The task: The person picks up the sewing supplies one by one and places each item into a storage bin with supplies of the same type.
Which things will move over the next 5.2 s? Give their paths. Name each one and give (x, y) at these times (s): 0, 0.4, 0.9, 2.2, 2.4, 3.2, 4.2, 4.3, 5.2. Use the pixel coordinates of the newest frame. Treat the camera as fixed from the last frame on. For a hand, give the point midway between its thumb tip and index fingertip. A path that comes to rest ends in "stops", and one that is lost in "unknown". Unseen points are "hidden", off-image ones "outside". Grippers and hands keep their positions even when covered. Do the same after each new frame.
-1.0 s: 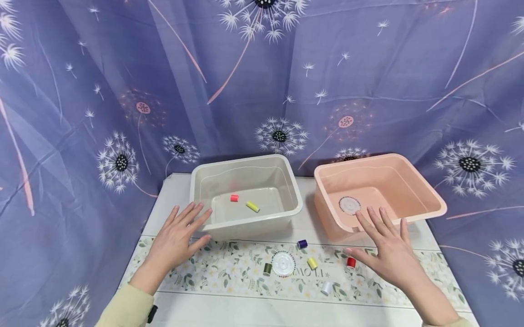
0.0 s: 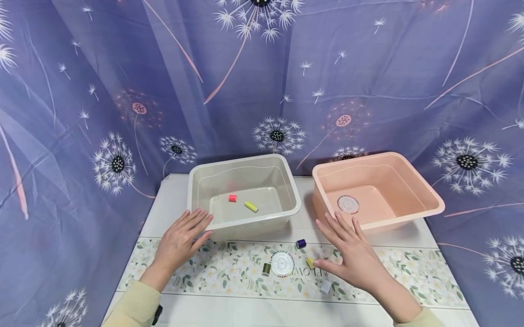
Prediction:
olive green thread spool: (266, 269) (266, 269) (266, 269) (266, 269) (266, 269) (266, 268) (264, 257) (263, 257) (263, 236)
right hand: (317, 242) (301, 249) (280, 259) (267, 269) (266, 270) (264, 267) (262, 256) (261, 257) (261, 234)

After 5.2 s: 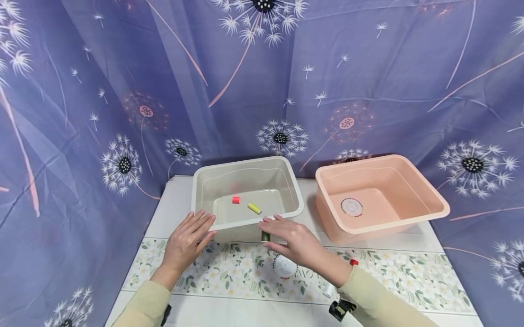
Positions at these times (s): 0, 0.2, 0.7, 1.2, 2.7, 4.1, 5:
olive green thread spool: (265, 236) (266, 224) (264, 204) (258, 193) (253, 183) (269, 189) (269, 189)
right hand: (263, 235) (264, 224) (262, 204) (256, 194) (254, 188) (255, 184) (275, 189)

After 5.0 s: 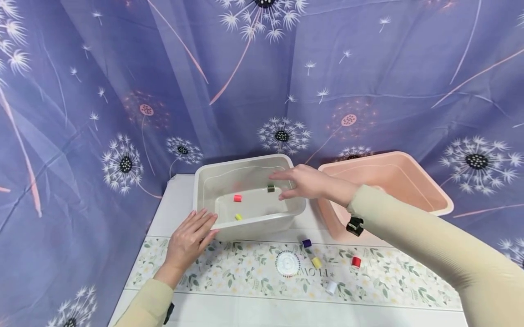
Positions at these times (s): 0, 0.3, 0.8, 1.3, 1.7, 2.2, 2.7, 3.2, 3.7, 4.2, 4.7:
right hand: (277, 188) (286, 195) (298, 207) (303, 225) (306, 236) (309, 247) (313, 248) (309, 244) stops

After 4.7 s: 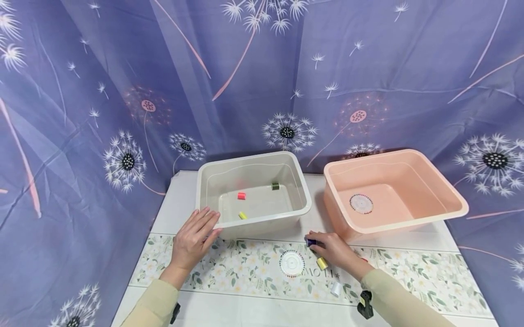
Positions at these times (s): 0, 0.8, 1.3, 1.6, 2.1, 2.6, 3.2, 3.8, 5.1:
dark purple thread spool: (311, 243) (309, 244) (306, 246) (304, 243) (297, 229) (287, 214) (276, 201) (263, 188) (257, 181)
right hand: (311, 242) (309, 243) (306, 244) (304, 241) (296, 228) (287, 212) (276, 199) (264, 187) (257, 181)

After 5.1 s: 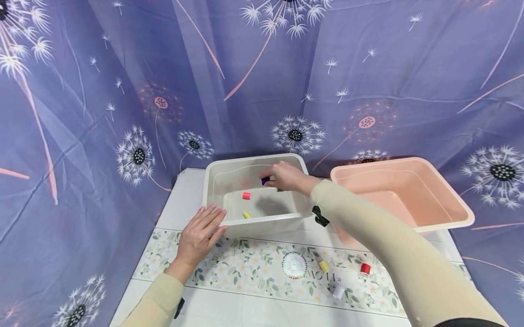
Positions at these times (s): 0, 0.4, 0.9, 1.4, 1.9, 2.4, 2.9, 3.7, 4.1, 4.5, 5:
dark purple thread spool: (265, 181) (265, 181) (264, 184) (271, 200) stops
right hand: (265, 182) (265, 184) (266, 188) (266, 187) (267, 181) (274, 184) (283, 189) (297, 201) (304, 210) (311, 220) (317, 230)

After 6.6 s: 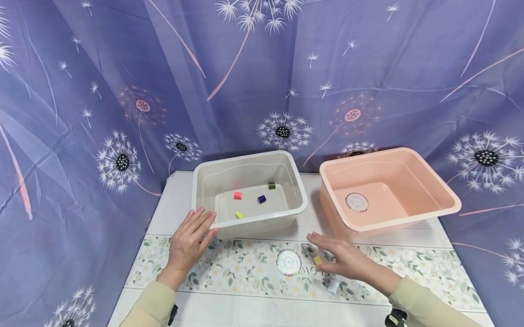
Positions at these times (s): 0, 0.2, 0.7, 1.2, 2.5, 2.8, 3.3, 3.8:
short yellow thread spool: (318, 261) (318, 261) (318, 261) (318, 261) (315, 258) (313, 258) (307, 250) (301, 235)
right hand: (315, 253) (315, 255) (318, 258) (318, 261) (313, 259) (311, 258) (305, 250) (299, 234)

